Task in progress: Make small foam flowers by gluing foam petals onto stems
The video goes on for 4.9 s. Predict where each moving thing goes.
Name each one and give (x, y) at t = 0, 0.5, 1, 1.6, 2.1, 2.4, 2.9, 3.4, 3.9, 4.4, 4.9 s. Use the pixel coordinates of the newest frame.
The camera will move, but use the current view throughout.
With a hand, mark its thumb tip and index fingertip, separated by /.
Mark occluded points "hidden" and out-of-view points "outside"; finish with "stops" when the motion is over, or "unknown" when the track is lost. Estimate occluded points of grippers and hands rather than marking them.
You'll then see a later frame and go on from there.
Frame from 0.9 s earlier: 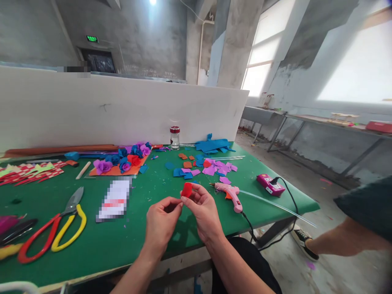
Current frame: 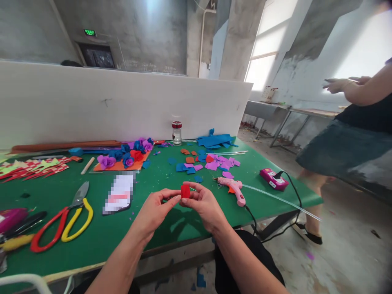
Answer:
red foam petal bud on a thin stick: (186, 191) (182, 194) (183, 190) (180, 193) (178, 190) (177, 189) (176, 189) (181, 188) (180, 187) (183, 184) (173, 186)
left hand: (183, 195)/(186, 192) (182, 198)/(185, 194) (180, 196)/(183, 191) (181, 199)/(181, 198) (183, 194)/(179, 195) (182, 193)/(179, 194) (182, 193)/(178, 194) (183, 194)/(183, 190) (186, 193)/(182, 192) (183, 192)/(180, 187) (181, 190)/(178, 192)
right hand: (181, 200)/(184, 184) (179, 204)/(179, 190) (183, 199)/(181, 188) (181, 203)/(178, 192) (177, 202)/(181, 195) (177, 199)/(182, 196) (180, 194)/(180, 195) (184, 193)/(184, 194) (184, 193)/(184, 194) (186, 193)/(185, 190) (178, 200)/(176, 201)

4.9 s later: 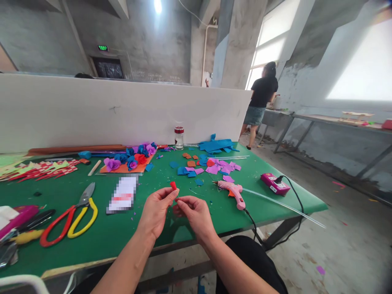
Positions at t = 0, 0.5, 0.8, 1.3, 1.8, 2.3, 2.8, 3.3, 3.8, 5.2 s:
red foam petal bud on a thin stick: (174, 186) (172, 184) (179, 191) (174, 201) (172, 199) (170, 198) (169, 203) (180, 199) (174, 206) (189, 200)
left hand: (181, 191)/(178, 192) (181, 191)/(177, 192) (187, 206)/(185, 199) (173, 205)/(183, 205) (178, 211)/(179, 210) (177, 208)/(170, 213) (180, 213)/(169, 219) (167, 206)/(176, 200) (179, 217)/(178, 216) (169, 208)/(169, 206)
right hand: (178, 200)/(176, 202) (176, 204)/(177, 206) (178, 218)/(179, 219) (178, 230)/(178, 231) (177, 229)/(178, 229) (177, 227)/(176, 225) (172, 225)/(174, 224) (180, 225)/(181, 226) (175, 233)/(177, 234) (184, 220)/(186, 220)

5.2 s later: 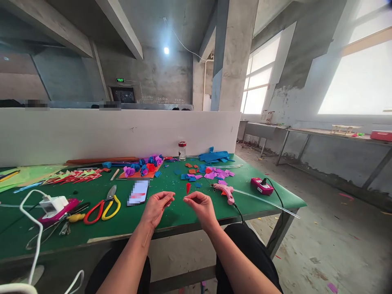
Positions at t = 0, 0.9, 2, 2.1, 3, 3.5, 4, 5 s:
red foam petal bud on a thin stick: (188, 188) (178, 201) (177, 193) (178, 193) (165, 198) (170, 219) (180, 208) (185, 192)
left hand: (175, 195)/(174, 196) (179, 205)/(179, 205) (180, 199)/(179, 203) (181, 198)/(179, 202) (168, 205)/(168, 208) (173, 228)/(172, 230) (184, 213)/(182, 217) (186, 198)/(189, 200)
right hand: (184, 200)/(186, 201) (176, 208)/(179, 208) (180, 204)/(178, 208) (180, 204)/(178, 209) (178, 238)/(179, 241) (182, 255)/(184, 256) (184, 218)/(180, 222) (188, 202)/(184, 205)

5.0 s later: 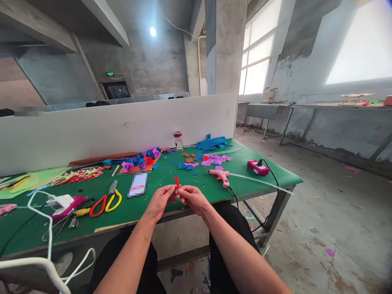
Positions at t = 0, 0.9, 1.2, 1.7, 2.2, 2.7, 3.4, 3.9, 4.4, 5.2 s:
red foam petal bud on a thin stick: (177, 181) (181, 179) (179, 179) (185, 182) (187, 181) (184, 185) (183, 185) (184, 186) (182, 189) (181, 190)
left hand: (178, 188)/(182, 189) (183, 185)/(187, 185) (182, 186)/(184, 187) (187, 189)/(187, 189) (189, 189)/(189, 189) (186, 189)/(188, 191) (184, 189)/(187, 191) (182, 188)/(181, 188) (180, 192)/(179, 195) (179, 193)/(177, 195)
right hand: (180, 191)/(177, 193) (183, 187)/(185, 190) (182, 188)/(184, 189) (183, 187)/(182, 186) (183, 186)/(184, 187) (182, 188)/(181, 190) (183, 188)/(179, 187) (187, 186)/(182, 185) (186, 188)/(182, 185) (185, 189)/(180, 186)

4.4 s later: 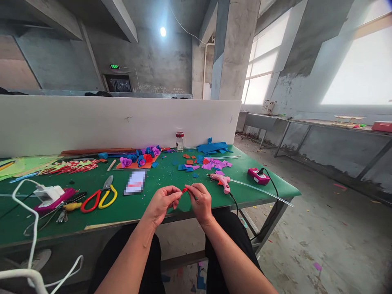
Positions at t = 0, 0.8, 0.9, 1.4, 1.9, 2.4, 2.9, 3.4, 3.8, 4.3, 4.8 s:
red foam petal bud on a thin stick: (185, 190) (183, 191) (182, 191) (182, 191) (182, 191) (182, 191) (182, 192) (190, 186) (183, 180) (189, 184) (189, 184)
left hand: (183, 193)/(182, 196) (182, 194)/(179, 196) (182, 195)/(180, 196) (181, 195)/(179, 197) (180, 195)/(179, 195) (179, 193)/(179, 196) (179, 193)/(178, 195) (189, 196)/(191, 191) (188, 191)/(186, 191) (195, 194)/(191, 195) (194, 193)/(189, 195)

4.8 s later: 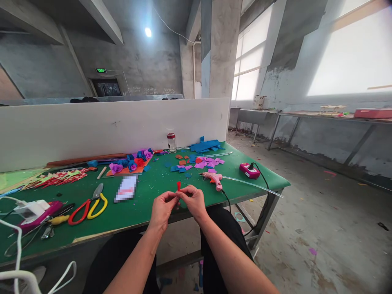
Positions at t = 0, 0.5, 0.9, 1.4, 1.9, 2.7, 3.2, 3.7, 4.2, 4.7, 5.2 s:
red foam petal bud on a thin stick: (179, 186) (172, 170) (159, 165) (166, 175) (160, 171) (158, 170) (158, 170) (157, 173) (155, 173) (147, 172) (161, 177)
brown foam petal: (186, 158) (186, 158) (186, 158) hidden hidden (174, 185) (172, 187) (173, 161) (171, 164) stops
brown foam petal: (179, 157) (179, 157) (179, 157) (179, 157) (179, 157) (179, 157) (179, 157) (176, 161) (172, 167) (166, 176) (170, 188)
left hand: (183, 195)/(180, 198) (175, 179)/(172, 181) (162, 174)/(161, 176) (165, 182)/(164, 187) (159, 177)/(159, 181) (159, 178)/(158, 181) (157, 177)/(156, 180) (156, 178)/(155, 183) (154, 179)/(154, 184) (153, 173)/(155, 179) (169, 183)/(166, 189)
right hand: (177, 192)/(177, 194) (185, 186)/(187, 187) (186, 154)/(189, 157) (180, 156)/(182, 155) unknown

